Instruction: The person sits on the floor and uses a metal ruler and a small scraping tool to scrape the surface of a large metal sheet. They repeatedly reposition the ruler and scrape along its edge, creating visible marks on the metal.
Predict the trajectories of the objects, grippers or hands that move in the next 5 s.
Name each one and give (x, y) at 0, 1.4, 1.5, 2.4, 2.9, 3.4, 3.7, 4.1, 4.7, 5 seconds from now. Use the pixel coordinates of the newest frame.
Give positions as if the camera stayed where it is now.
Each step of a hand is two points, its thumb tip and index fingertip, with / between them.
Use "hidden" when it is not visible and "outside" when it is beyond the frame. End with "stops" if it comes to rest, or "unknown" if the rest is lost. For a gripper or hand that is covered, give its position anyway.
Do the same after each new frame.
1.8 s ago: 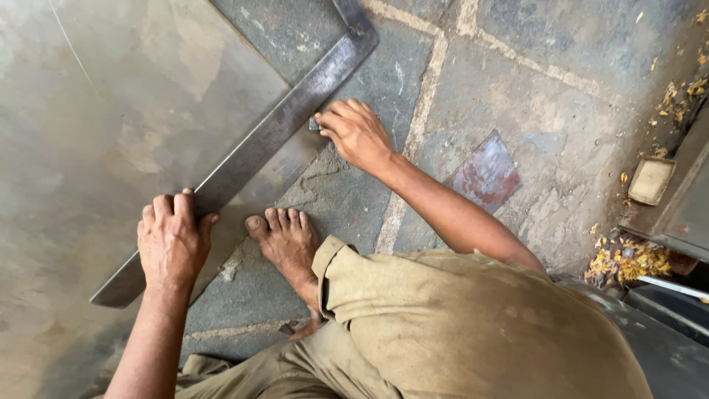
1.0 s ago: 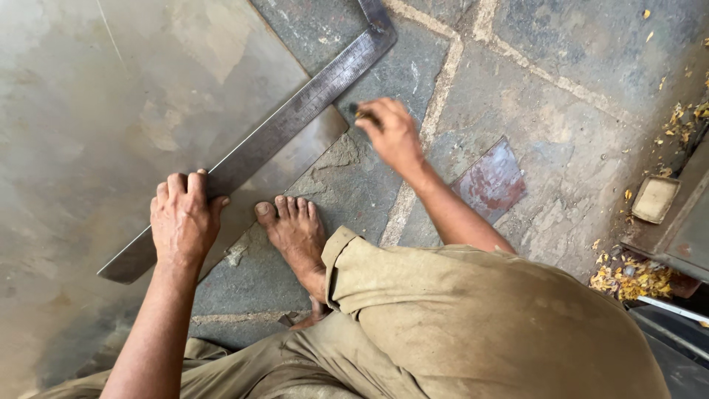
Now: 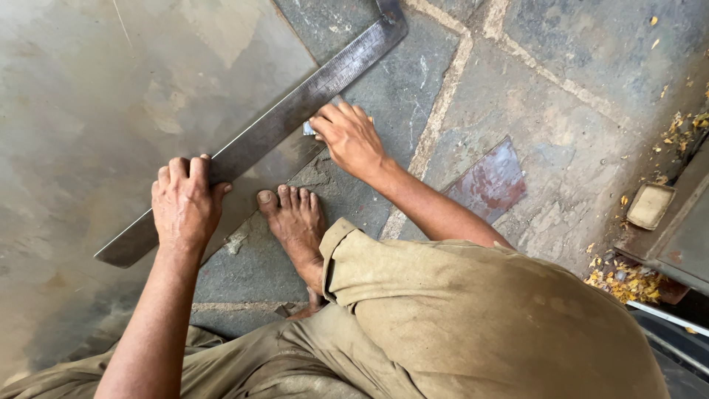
L-shaped steel ruler: (279, 122) (277, 121) (277, 122) (278, 123) (276, 124) (277, 123) (279, 121) (277, 121) (210, 164) (181, 199)
small metal scraping tool: (312, 129) (313, 127) (323, 147) (325, 151) (307, 142) (300, 140) (318, 178) (299, 141) (250, 141) (210, 178)
left hand: (229, 186)/(202, 158) (229, 186)/(205, 157) (229, 185)/(205, 157) (231, 187)/(204, 159) (230, 188)/(203, 160) (230, 188)/(203, 160) (229, 186)/(203, 158) (229, 185)/(204, 158) (145, 243)/(108, 228) (114, 282)/(77, 267)
right hand: (317, 132)/(314, 124) (321, 135)/(315, 125) (325, 150)/(318, 142) (325, 157)/(322, 151) (313, 150)/(309, 137) (309, 145)/(300, 135) (320, 155)/(318, 152) (312, 154)/(303, 147) (245, 129)/(239, 125) (211, 170)/(211, 166)

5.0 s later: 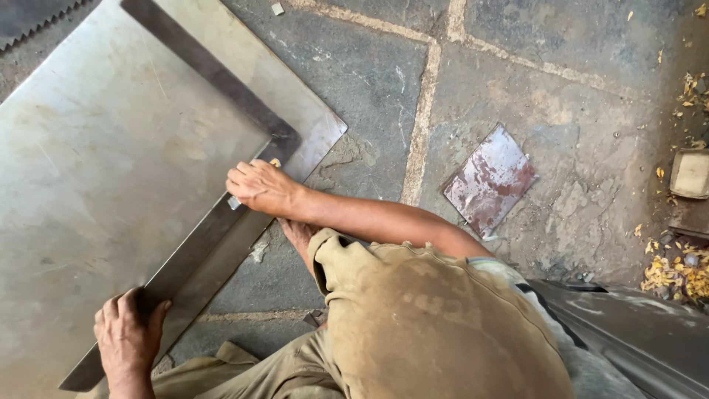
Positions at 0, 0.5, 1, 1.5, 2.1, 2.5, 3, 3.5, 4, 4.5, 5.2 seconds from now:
L-shaped steel ruler: (216, 224) (216, 229) (221, 226) (230, 216) stops
small metal scraping tool: (237, 201) (236, 206) (240, 202) (340, 77) (281, 197) (270, 208) (306, 232) (272, 201) (280, 193) (279, 194) (306, 202)
left hand: (166, 304)/(137, 292) (165, 306)/(136, 297) (172, 303)/(142, 291) (185, 290)/(158, 282) (192, 286)/(164, 277) (191, 288)/(164, 283) (191, 285)/(162, 277) stops
right hand: (238, 194)/(238, 190) (241, 196)/(243, 194) (244, 191)/(241, 188) (339, 92)/(331, 74) (290, 203)/(283, 192) (280, 213)/(270, 203) (304, 217)/(298, 216) (289, 205)/(279, 201) (288, 199)/(281, 190) (291, 196)/(282, 192) (303, 203)/(295, 200)

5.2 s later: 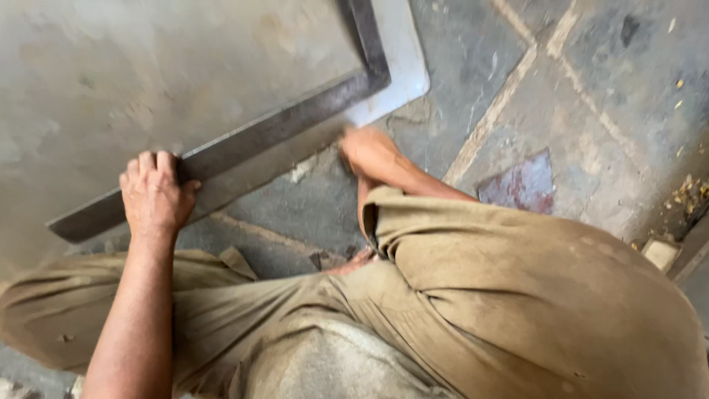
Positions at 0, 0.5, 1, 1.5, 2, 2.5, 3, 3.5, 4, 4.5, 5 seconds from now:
small metal scraping tool: (343, 150) (371, 74) (295, 147) (288, 150) (289, 147) (284, 152) (286, 157) (306, 180) (281, 158) (279, 150) (347, 99)
left hand: (197, 183)/(172, 163) (200, 181)/(172, 160) (202, 179)/(176, 159) (205, 181)/(178, 161) (207, 180)/(180, 160) (206, 178)/(181, 158) (207, 179)/(181, 159) (208, 178)/(183, 159) (209, 178)/(183, 158) (208, 176)/(184, 157) (209, 171)/(183, 152)
right hand: (341, 149)/(334, 143) (361, 94)/(366, 69) (304, 158)/(301, 140) (295, 160)/(292, 145) (298, 157)/(291, 144) (294, 161)/(288, 148) (296, 169)/(292, 163) (311, 183)/(306, 178) (296, 159)/(288, 155) (286, 159)/(282, 148) (354, 120)/(342, 109)

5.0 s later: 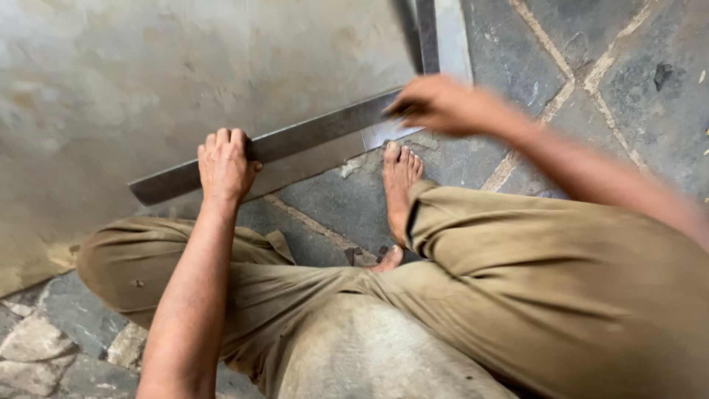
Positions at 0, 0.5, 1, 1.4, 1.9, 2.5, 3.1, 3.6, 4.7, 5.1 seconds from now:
small metal scraping tool: (401, 110) (352, 141) (314, 166) (303, 166) (299, 165) (302, 163) (335, 118) (334, 113) (293, 171) (290, 173)
left hand: (259, 164)/(242, 143) (258, 162)/(240, 140) (264, 167)/(245, 141) (265, 168)/(245, 145) (266, 169)/(246, 146) (266, 169)/(246, 145) (266, 168)/(247, 145) (242, 176)/(219, 153) stops

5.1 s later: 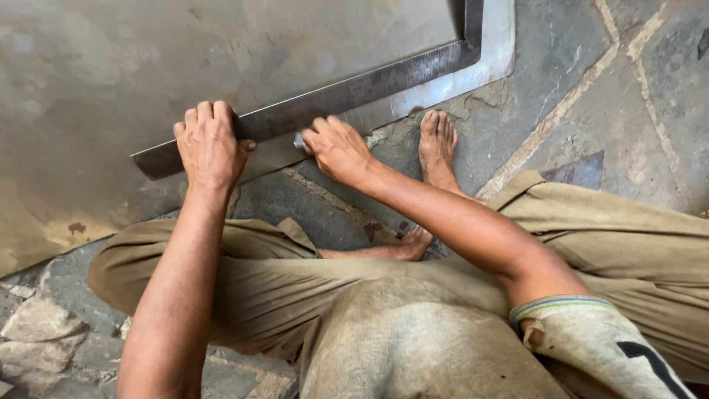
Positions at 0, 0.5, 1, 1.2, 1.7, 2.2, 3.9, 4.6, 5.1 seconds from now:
L-shaped steel ruler: (341, 96) (339, 95) (330, 98) (344, 94) (370, 42) (265, 90) (269, 89) (274, 77) (278, 86)
small metal scraping tool: (301, 141) (368, 71) hidden hidden hidden (301, 80) (305, 73) (518, 51) outside
large metal sheet: (211, 61) (211, 61) (176, 8) (187, 17) outside outside stops
left hand: (251, 143)/(227, 119) (195, 133)/(160, 101) outside outside (138, 122)/(82, 109) (140, 147)/(98, 110) (141, 148)/(100, 128) (164, 132)/(131, 106) (156, 140)/(132, 128)
right hand: (316, 153)/(311, 144) (380, 97)/(378, 63) (374, 98)/(371, 66) (387, 76)/(385, 61) (428, 47)/(424, 7) (303, 62)/(306, 57) (312, 62)/(315, 62) unknown

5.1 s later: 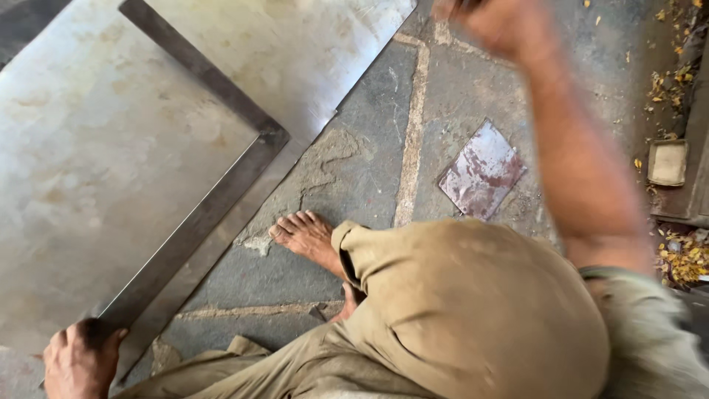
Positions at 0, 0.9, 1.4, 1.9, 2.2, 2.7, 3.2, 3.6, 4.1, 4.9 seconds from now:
L-shaped steel ruler: (205, 222) (216, 239) (212, 220) (214, 222) stops
small metal scraping tool: (463, 6) (385, 128) (328, 149) (291, 153) (314, 152) (258, 206) (264, 209) (255, 204) (266, 192) (277, 193)
left hand: (124, 328)/(100, 332) (120, 358)/(88, 361) (138, 324)/(102, 316) (142, 318)/(108, 313) (142, 320)/(109, 321) (145, 325)/(110, 328) stops
right hand: (438, 17)/outside (370, 132)/(371, 123) (330, 156)/(319, 145) (291, 156)/(286, 149) (312, 160)/(308, 148) (269, 211)/(260, 201) (278, 198)/(273, 202) (263, 210)/(257, 200) (274, 197)/(267, 188) (281, 199)/(276, 195)

